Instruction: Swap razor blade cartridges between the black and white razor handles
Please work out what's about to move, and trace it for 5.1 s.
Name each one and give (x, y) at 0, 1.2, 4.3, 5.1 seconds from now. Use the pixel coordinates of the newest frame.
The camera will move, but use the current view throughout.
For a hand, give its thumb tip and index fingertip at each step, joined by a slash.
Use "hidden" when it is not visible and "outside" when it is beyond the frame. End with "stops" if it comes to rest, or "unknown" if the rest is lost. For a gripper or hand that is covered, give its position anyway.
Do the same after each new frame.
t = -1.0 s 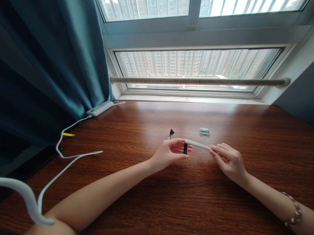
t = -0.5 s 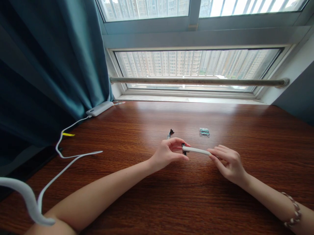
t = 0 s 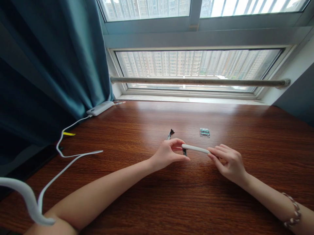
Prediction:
white toothbrush: (199, 149) (202, 146) (281, 152) (200, 147)
left hand: (190, 162)/(188, 148) (187, 151)/(188, 150) (187, 154)/(185, 138) (188, 156)/(187, 139)
right hand: (211, 156)/(207, 153) (213, 154)/(210, 149) (229, 154)/(221, 143) (210, 153)/(207, 149)

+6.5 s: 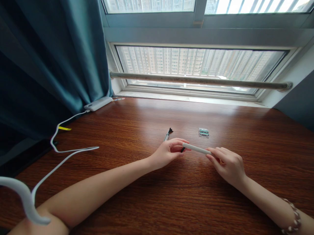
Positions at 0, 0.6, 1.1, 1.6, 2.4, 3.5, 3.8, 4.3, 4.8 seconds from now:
black and green razor cartridge: (183, 149) (185, 147) (184, 146) (184, 147) (181, 144) (182, 144) (185, 146) (186, 149) (182, 140)
left hand: (187, 156)/(190, 146) (187, 153)/(189, 150) (186, 152)/(188, 144) (186, 156)/(186, 140) (184, 151)/(181, 133) (183, 153)/(184, 135) (185, 154)/(188, 136) (186, 159)/(190, 141) (185, 150)/(186, 135)

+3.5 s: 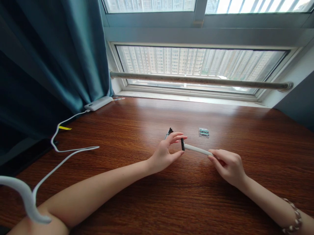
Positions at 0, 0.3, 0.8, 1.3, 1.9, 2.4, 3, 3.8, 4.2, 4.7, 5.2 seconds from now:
white toothbrush: (200, 150) (201, 147) (202, 147) (200, 151) (201, 149) (201, 147) (203, 143) (205, 148) (210, 151) stops
black and green razor cartridge: (183, 144) (185, 146) (186, 149) (182, 140) (185, 146) (185, 148) (181, 140) (192, 155) (194, 170) (195, 175) (193, 175)
left hand: (183, 153)/(184, 135) (185, 154)/(188, 136) (186, 159)/(190, 141) (185, 150)/(186, 135) (186, 155)/(188, 139) (186, 158)/(187, 138) (183, 148)/(181, 135) (193, 164)/(196, 152) (193, 161)/(199, 170) (195, 164)/(199, 176) (197, 167)/(197, 171)
right hand: (210, 157)/(208, 155) (210, 155)/(208, 153) (211, 156)/(208, 153) (211, 157)/(207, 154) (210, 156)/(207, 153) (211, 154)/(208, 151) (212, 150)/(209, 146) (207, 160)/(203, 149) (198, 184)/(195, 162) (197, 184)/(193, 168) (195, 181)/(191, 165)

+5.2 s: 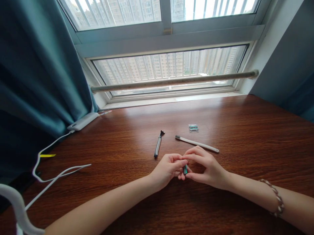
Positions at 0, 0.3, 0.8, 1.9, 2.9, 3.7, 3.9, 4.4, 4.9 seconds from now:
black and green razor cartridge: (185, 169) (186, 162) (179, 153) (176, 145) (175, 146) (179, 137) (179, 139) stops
black and silver razor handle: (159, 144) (159, 144) (159, 144) (163, 151) (166, 153) (171, 155) (172, 157) (174, 160) (173, 161)
left hand: (187, 161)/(189, 165) (185, 159)/(190, 161) (178, 151)/(181, 152) (171, 140)/(173, 147) (172, 142)/(178, 147) (169, 142)/(182, 155) (172, 144)/(184, 157) (175, 148)/(185, 160) (175, 149)/(185, 162)
right hand: (188, 175)/(182, 161) (190, 170)/(184, 155) (181, 159)/(176, 146) (178, 152)/(174, 140) (177, 152)/(174, 141) (185, 141)/(173, 137) (184, 143)/(173, 139) stops

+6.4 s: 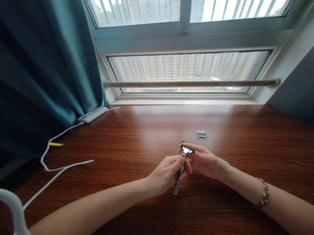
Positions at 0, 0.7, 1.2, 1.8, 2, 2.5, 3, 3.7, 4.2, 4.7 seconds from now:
white toothbrush: (205, 152) (205, 152) (205, 152) (205, 152) (205, 152) (205, 152) (210, 152) (262, 143) stops
black and green razor cartridge: (189, 148) (177, 139) (181, 141) (182, 141) (180, 139) (177, 138) (197, 138) (243, 123) (244, 127) (244, 127)
black and silver razor handle: (181, 170) (172, 161) (171, 160) (172, 161) (173, 161) (174, 160) (192, 159) (248, 140) (249, 145) (250, 144)
clear case of spare cartridges: (202, 134) (202, 135) (202, 135) (252, 136) (263, 138) (265, 140) (269, 141) stops
left hand: (185, 157)/(192, 173) (172, 143)/(177, 154) (174, 144)/(178, 154) (178, 147)/(182, 153) (178, 146)/(184, 151) (179, 148)/(185, 150) (198, 144)/(202, 150) (246, 127)/(249, 135) (250, 133)/(246, 134) (250, 134)/(246, 137)
right hand: (193, 154)/(182, 146) (198, 135)/(193, 128) (202, 141)/(200, 125) (255, 141)/(253, 122) (267, 144)/(264, 125) (274, 147)/(265, 128) (227, 157)/(224, 154) (273, 152)/(272, 153) (266, 154)/(270, 155) (269, 154)/(267, 152)

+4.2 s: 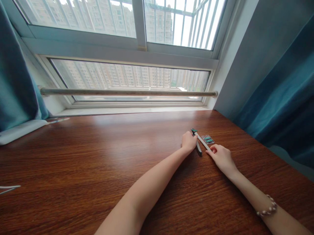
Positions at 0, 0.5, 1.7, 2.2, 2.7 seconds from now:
right hand: (208, 151)/(210, 151) (208, 150)/(208, 149) (208, 149)/(208, 149) (201, 152)/(202, 148) (204, 151)/(205, 150)

